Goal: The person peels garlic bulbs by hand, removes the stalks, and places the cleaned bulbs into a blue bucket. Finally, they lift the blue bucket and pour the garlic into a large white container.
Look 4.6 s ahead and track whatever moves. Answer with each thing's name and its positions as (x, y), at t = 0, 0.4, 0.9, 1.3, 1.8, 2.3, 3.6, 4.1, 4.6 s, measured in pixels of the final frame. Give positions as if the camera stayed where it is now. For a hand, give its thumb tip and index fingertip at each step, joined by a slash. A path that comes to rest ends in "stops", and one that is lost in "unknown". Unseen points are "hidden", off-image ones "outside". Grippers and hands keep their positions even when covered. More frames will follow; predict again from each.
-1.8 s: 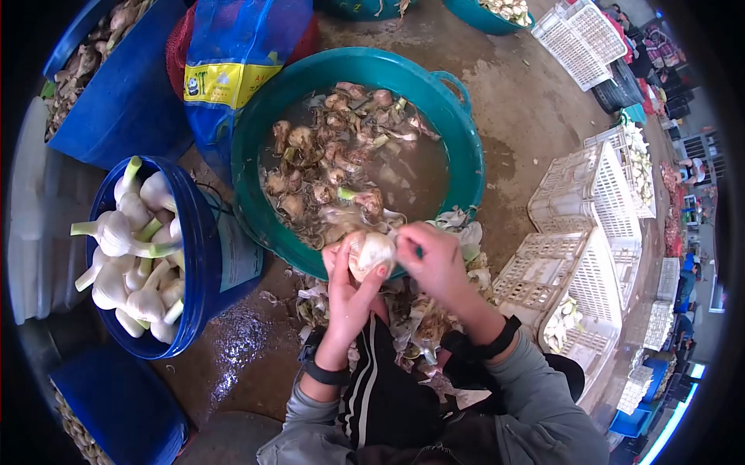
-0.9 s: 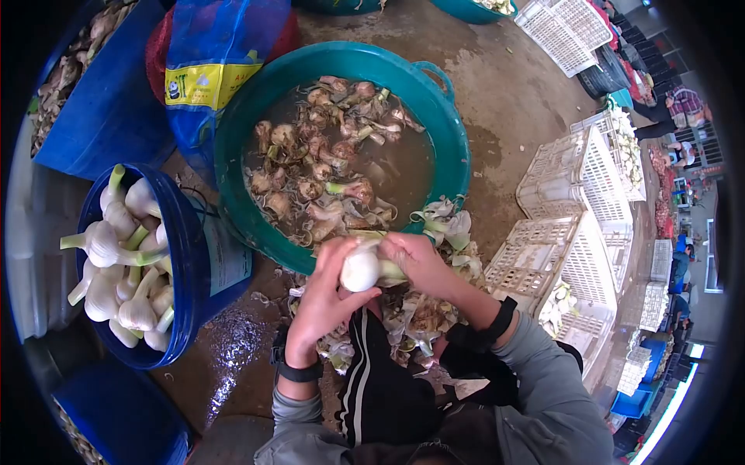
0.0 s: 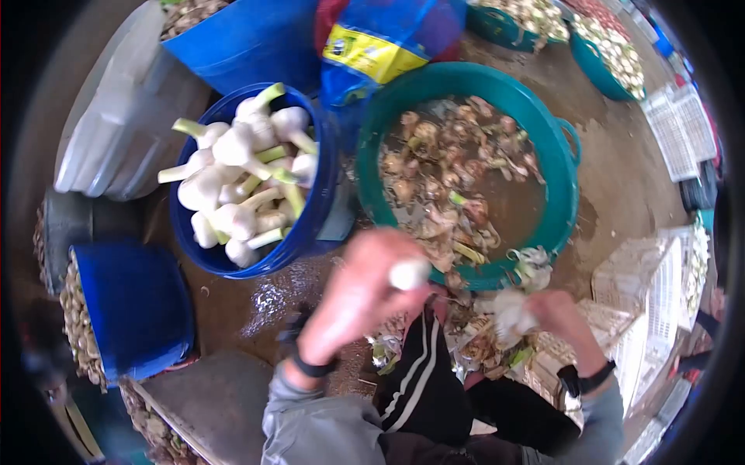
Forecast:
garlic bulb: (407, 274) (261, 206) (269, 208) stops
garlic bulb: (475, 210) (470, 209) (484, 231) (459, 240) (465, 258) (464, 261) (463, 267) (461, 265) (462, 273)
left hand: (414, 290)/(415, 255) (278, 202)/(272, 154) (474, 247)/(486, 240) (463, 259)/(453, 218) (470, 273)/(468, 237) (470, 271)/(464, 240) (464, 257)/(462, 236) (470, 268)/(464, 244) (474, 276)/(464, 252)
right hand: (530, 307)/(532, 305) (465, 203)/(466, 203) (507, 252)/(511, 239) (482, 246)/(483, 224) (503, 254)/(503, 249) (483, 265)/(482, 250) (484, 274)/(484, 254) (479, 269)/(481, 257) (483, 275)/(481, 253)

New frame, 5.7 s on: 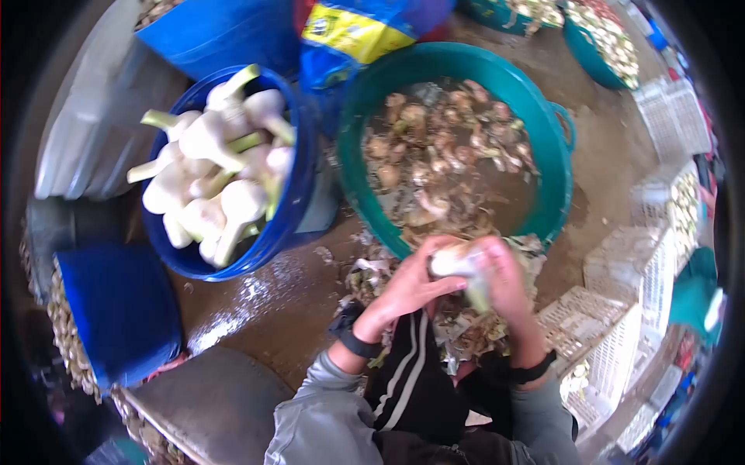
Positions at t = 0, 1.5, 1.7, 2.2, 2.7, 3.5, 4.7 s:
garlic bulb: (454, 262) (300, 128) (271, 131) (260, 136) stops
garlic bulb: hidden hidden hidden hidden (471, 216) (464, 229) (467, 255)
left hand: (465, 283)/(453, 242) (329, 150)/(315, 97) (276, 138)/(258, 105) (466, 251)/(471, 233) (465, 230)/(454, 197) (469, 245)/(456, 207) (478, 273)/(471, 228)
right hand: (479, 253)/(471, 247) (487, 216)/(482, 197) (468, 160)/(466, 155) (470, 210)/(471, 209) (503, 223)/(496, 200) (487, 237)/(489, 235) (490, 245)/(491, 236)

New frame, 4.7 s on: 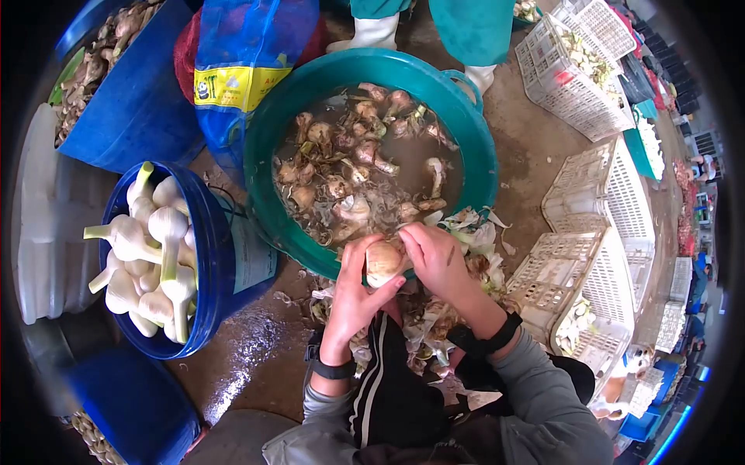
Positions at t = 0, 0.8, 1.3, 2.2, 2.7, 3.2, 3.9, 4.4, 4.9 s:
blue bucket with pale label: (186, 258) (186, 258) (186, 258) (186, 258) (186, 258) (186, 258) (178, 246) (207, 254) (206, 265)
garlic bulb: (383, 262) (378, 259) (386, 266) (387, 303) (132, 305) hidden hidden hidden hidden
left hand: (398, 276)/(376, 235) (392, 276)/(377, 238) (397, 277)/(371, 240) (393, 311)/(393, 270) (157, 291)/(119, 280) (159, 453)/(131, 441) (125, 297)/(121, 285) (124, 313)/(121, 303) (134, 306)/(136, 295)
right hand: (404, 244)/(403, 234) (396, 243)/(395, 235) (396, 238)/(395, 236) (464, 205)/(448, 202) (550, 318)/(542, 307) (572, 366)/(564, 355) (191, 236)/(216, 186) (187, 228)/(215, 206) (189, 225)/(206, 216)

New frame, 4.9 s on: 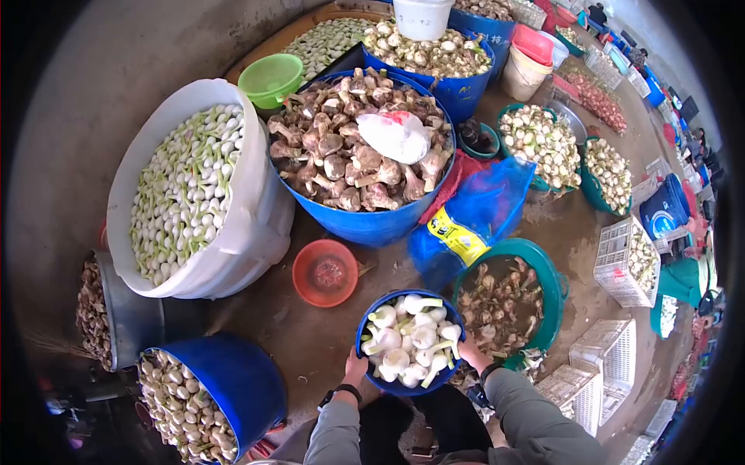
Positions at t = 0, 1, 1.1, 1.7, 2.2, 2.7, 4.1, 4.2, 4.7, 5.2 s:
blue bucket with pale label: (410, 342) (289, 299) (278, 276) (212, 198) (213, 216) (173, 207) (194, 213) (196, 213) (203, 211) (157, 157)
left hand: (365, 359)/(354, 346) (185, 304)/(197, 298) (165, 284)/(179, 274) (151, 218)/(166, 226) (165, 223)/(179, 229) (113, 178)/(127, 178) (129, 174)/(140, 178) (130, 176)/(142, 180) (135, 173)/(148, 177) unknown
right hand: (451, 340)/(453, 334) (268, 263)/(305, 275) (269, 231)/(304, 243) (123, 125)/(148, 133) (128, 124)/(130, 138) (116, 131)/(123, 144) (142, 195)/(165, 196) (236, 215)/(261, 214) (233, 223)/(222, 225) (119, 120)/(157, 118)

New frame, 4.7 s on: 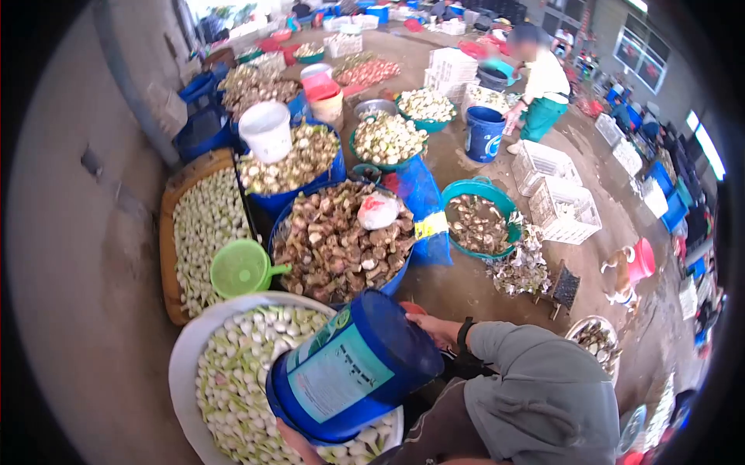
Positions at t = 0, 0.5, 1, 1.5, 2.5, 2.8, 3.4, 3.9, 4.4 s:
blue bucket with pale label: (353, 366) (315, 363) (275, 373) (336, 344) (514, 256) (504, 256) (514, 238) (484, 277) (489, 293)
small folding stool: (565, 288) (565, 288) (565, 288) (565, 288) (565, 288) (565, 288) (575, 281) (573, 260) (569, 236)
right hand: (408, 315)/(398, 330) (346, 325)/(350, 303) (318, 351)/(316, 313) (437, 294)/(427, 306) (568, 366)/(565, 365) (572, 362)/(569, 361) (604, 277)/(601, 277) (575, 177)/(572, 179) (566, 198)/(565, 202)

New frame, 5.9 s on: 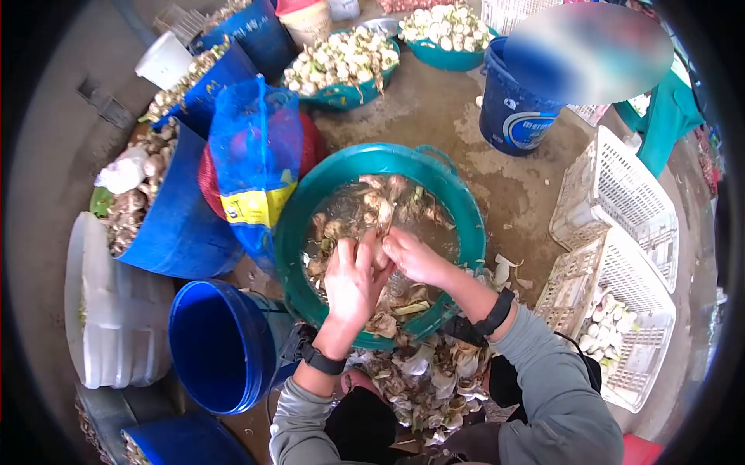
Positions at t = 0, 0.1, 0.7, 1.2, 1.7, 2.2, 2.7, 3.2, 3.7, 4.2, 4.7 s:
garlic bulb: (380, 250) (381, 263) (389, 385) (400, 401) (396, 429) (391, 408) (415, 394) (392, 440) (357, 419) (213, 383) hidden
garlic bulb: hidden hidden hidden hidden hidden hidden hidden hidden hidden (416, 277) (359, 301)
left hand: (387, 268)/(374, 231) (388, 283)/(376, 245) (364, 385)/(370, 363) (366, 405)/(388, 388) (351, 436)/(380, 410) (390, 414)/(374, 402) (408, 404)/(397, 381) (368, 429)/(380, 415) (326, 415)/(331, 403) (197, 368)/(187, 370) (358, 299)/(368, 289)
right hand: (380, 244)/(379, 245) (382, 259)/(379, 256) (393, 379)/(382, 381) (418, 411)/(421, 407) (420, 417)/(418, 422) (409, 401)/(398, 393) (451, 356)/(431, 352) (417, 429)/(397, 417) (431, 392)/(429, 382) (431, 272)/(425, 266) (389, 306)/(382, 292)

